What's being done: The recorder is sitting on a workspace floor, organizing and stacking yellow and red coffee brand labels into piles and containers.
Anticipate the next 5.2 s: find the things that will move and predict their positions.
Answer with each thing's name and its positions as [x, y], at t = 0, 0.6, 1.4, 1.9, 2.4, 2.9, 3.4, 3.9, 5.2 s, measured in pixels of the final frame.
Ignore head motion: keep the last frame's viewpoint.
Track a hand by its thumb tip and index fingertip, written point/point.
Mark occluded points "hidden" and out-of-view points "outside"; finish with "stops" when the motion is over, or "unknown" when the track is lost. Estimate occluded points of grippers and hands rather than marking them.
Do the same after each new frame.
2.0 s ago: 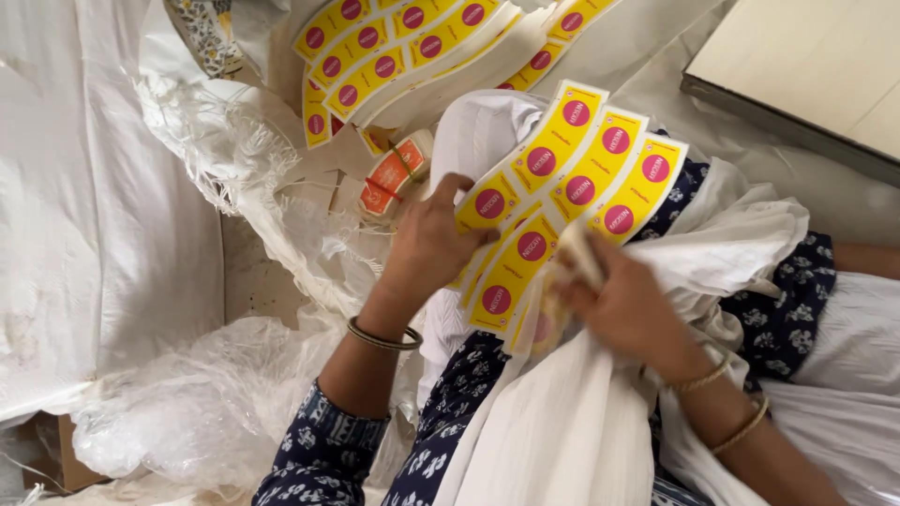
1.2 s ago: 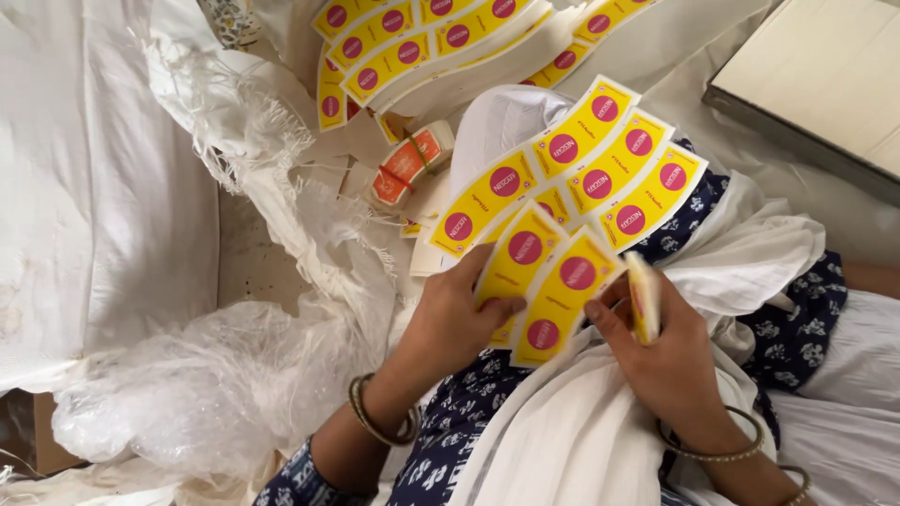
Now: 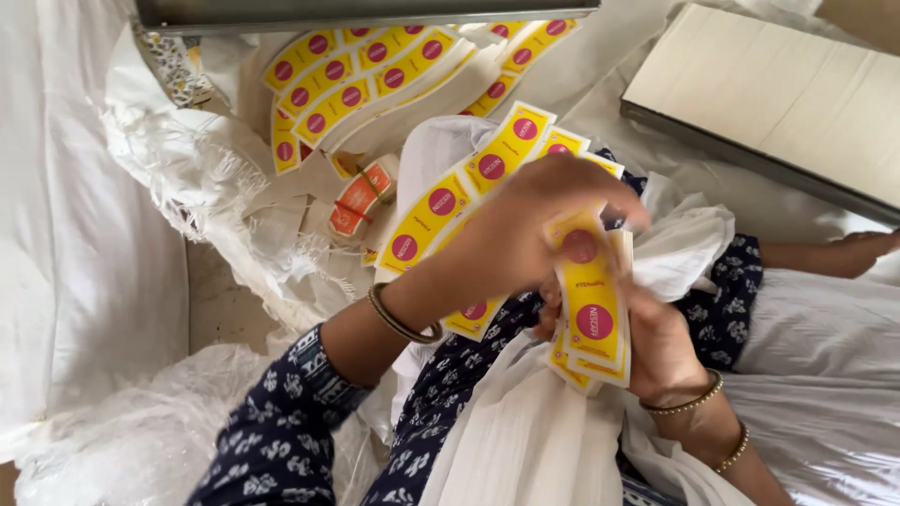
stack of yellow coffee labels: [595, 298] [661, 224] [668, 240] [504, 215] [487, 221] [487, 215] [491, 218] [560, 208] [624, 311]
sheet of yellow coffee labels: [471, 197] [492, 210] [458, 238] [527, 207] [442, 236] [445, 245] [481, 254] [518, 234] [518, 234]
left hand: [608, 265]/[633, 241] [388, 222]/[353, 187] [331, 189]/[375, 178] [436, 270]/[440, 236] [382, 248]/[384, 238] [373, 251]/[369, 240] [201, 255]/[208, 245] [440, 273]/[453, 251] [591, 268]/[597, 245]
right hand: [641, 257]/[569, 251] [603, 234]/[607, 209] [598, 251]/[618, 226] [487, 235]/[502, 185] [489, 238]/[498, 190] [492, 236]/[500, 190] [494, 233]/[505, 189] [536, 206]/[530, 192] [601, 321]/[599, 294]

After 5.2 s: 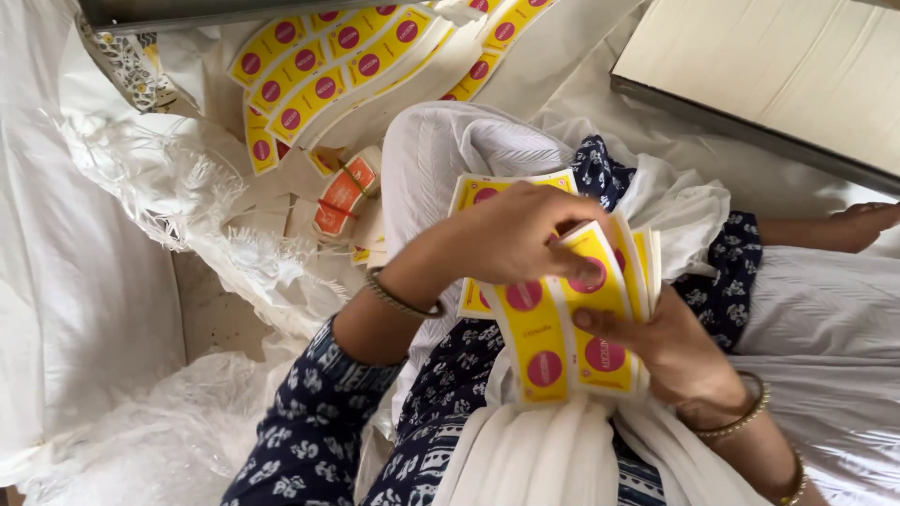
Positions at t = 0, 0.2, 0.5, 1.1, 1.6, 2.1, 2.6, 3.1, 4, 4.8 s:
stack of yellow coffee labels: [616, 302] [617, 302] [628, 276] [628, 274] [592, 318] [580, 321] [581, 317] [645, 304] [560, 226] [565, 226]
sheet of yellow coffee labels: [499, 225] [499, 225] [499, 225] [499, 225] [499, 225] [499, 225] [499, 225] [531, 259] [481, 242] [445, 233]
left hand: [579, 262]/[583, 236] [507, 265]/[522, 232] [562, 300]/[553, 295] [576, 244]/[581, 233] [581, 266]/[568, 196] [604, 280]/[595, 193] [550, 243]/[559, 195] [518, 241]/[518, 207] [445, 274]/[440, 249] [432, 257]/[436, 243]
right hand: [593, 313]/[590, 284] [584, 308]/[585, 268] [581, 287]/[595, 258] [629, 266]/[607, 233] [581, 328]/[562, 283] [558, 327]/[548, 298] [553, 331]/[551, 314] [600, 302]/[599, 283] [523, 240]/[533, 216] [531, 233]/[537, 199]

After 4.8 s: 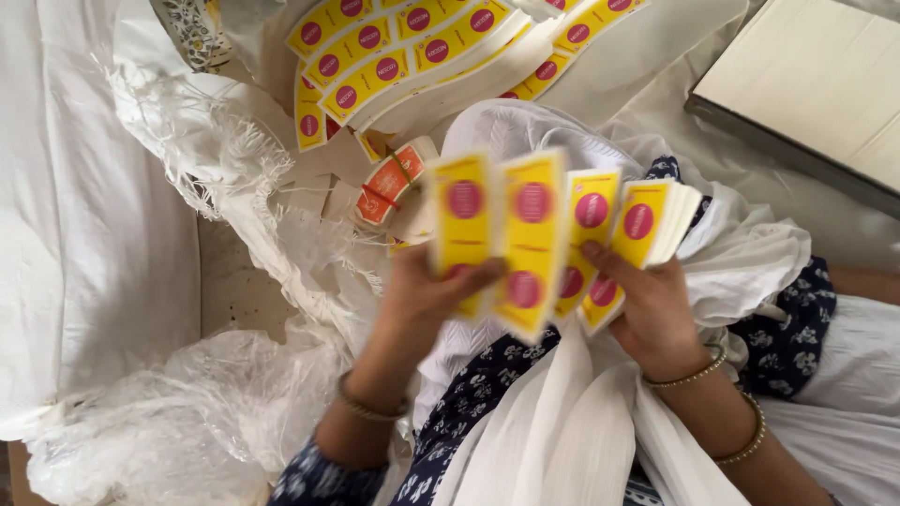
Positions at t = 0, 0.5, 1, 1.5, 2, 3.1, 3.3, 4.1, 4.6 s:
stack of yellow coffee labels: [636, 250] [645, 254] [641, 246] [538, 244] [481, 205] [488, 196] [483, 198] [459, 184] [490, 181]
sheet of yellow coffee labels: [517, 242] [576, 238] hidden hidden hidden hidden hidden hidden hidden
left hand: [499, 265]/[499, 250] [574, 266]/[562, 256] [592, 246]/[589, 239] [515, 251]/[508, 180] [416, 237]/[412, 192] [462, 207]/[465, 158] [464, 207]/[467, 176] [408, 200]/[397, 141] [443, 190]/[444, 163]
right hand: [599, 252]/[608, 219] [615, 260]/[609, 233] [666, 246]/[641, 217] [539, 279]/[531, 241] [496, 211]/[463, 175] [586, 159]/[543, 121] [454, 239]/[472, 131] [468, 197]/[471, 159] [580, 172]/[572, 144]

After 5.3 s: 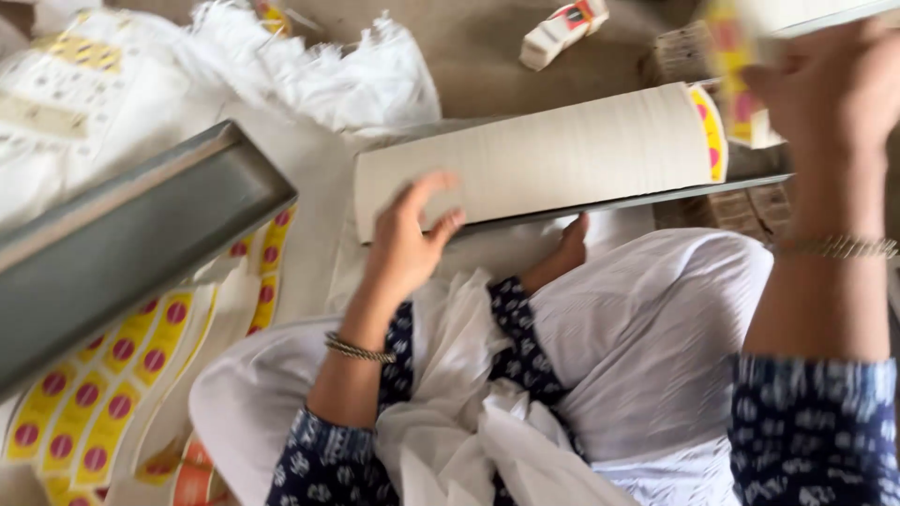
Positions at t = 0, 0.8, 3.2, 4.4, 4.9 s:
stack of yellow coffee labels: [742, 70] [728, 122] hidden hidden hidden
empty grey metal tray: [120, 260] [120, 260] [120, 260] [133, 264] [85, 289]
second stack of yellow coffee labels: [118, 368] [118, 368] [118, 368] [147, 348] [155, 346]
left hand: [466, 212]/[451, 170] [685, 159]/[678, 121] [199, 328]/[169, 312] [115, 331]/[94, 292] [90, 312]/[91, 314]
right hand: [731, 87]/[759, 73] [730, 114]/[740, 106] [397, 217]/[385, 201] [165, 316]/[169, 316] [169, 313]/[181, 307]

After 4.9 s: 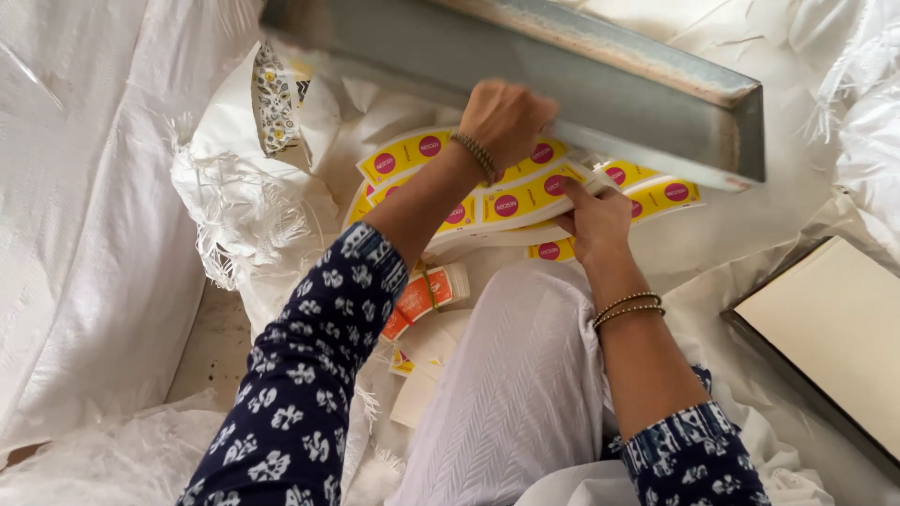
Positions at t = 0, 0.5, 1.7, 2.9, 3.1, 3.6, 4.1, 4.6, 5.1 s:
empty grey metal tray: [520, 77] [649, 42] [552, 107] stops
second stack of yellow coffee labels: [532, 188] [527, 181] [520, 197] [503, 199] [504, 195] [525, 180] [533, 178] [590, 139] [743, 322]
left hand: [545, 121]/[541, 121] [617, 31]/[596, 21] [480, 175]/[489, 146] [474, 194]/[482, 154] [485, 187]/[481, 152] [467, 179]/[473, 149] [464, 193]/[463, 161] [449, 194]/[450, 153] [520, 215]/[534, 204]
right hand: [566, 180]/[569, 181] [559, 182]/[563, 183] [558, 183]/[563, 172] [507, 196]/[513, 162] [488, 244]/[507, 161] [509, 188]/[544, 190] [512, 192]/[530, 178] [559, 155]/[615, 133] [758, 334]/[785, 265]

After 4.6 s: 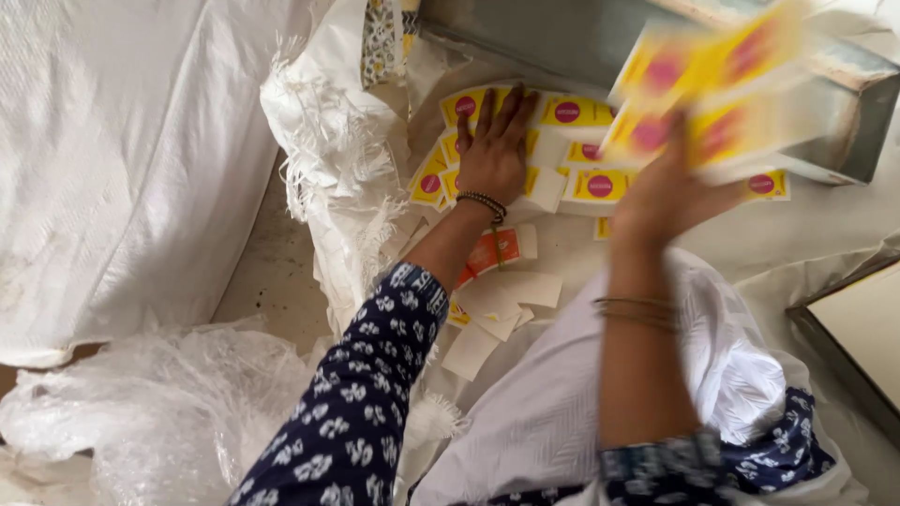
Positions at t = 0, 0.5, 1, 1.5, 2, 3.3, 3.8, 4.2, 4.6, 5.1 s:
second stack of yellow coffee labels: [703, 98] [872, 296] outside outside outside [701, 411] [709, 421] [667, 358] [674, 363] [754, 391]
left hand: [516, 140]/[527, 95] [605, 169]/[618, 161] outside [867, 483]/[883, 440] outside [672, 413]/[708, 352] [646, 389]/[702, 359] [639, 347]/[670, 322] [585, 338]/[606, 277] [693, 346]/[721, 325]
right hand: [663, 111]/[728, 97] [893, 314]/outside outside outside outside [845, 486]/[858, 421] outside/[815, 413] [679, 390]/[716, 345] [661, 381]/[711, 366] [797, 455]/[848, 425]

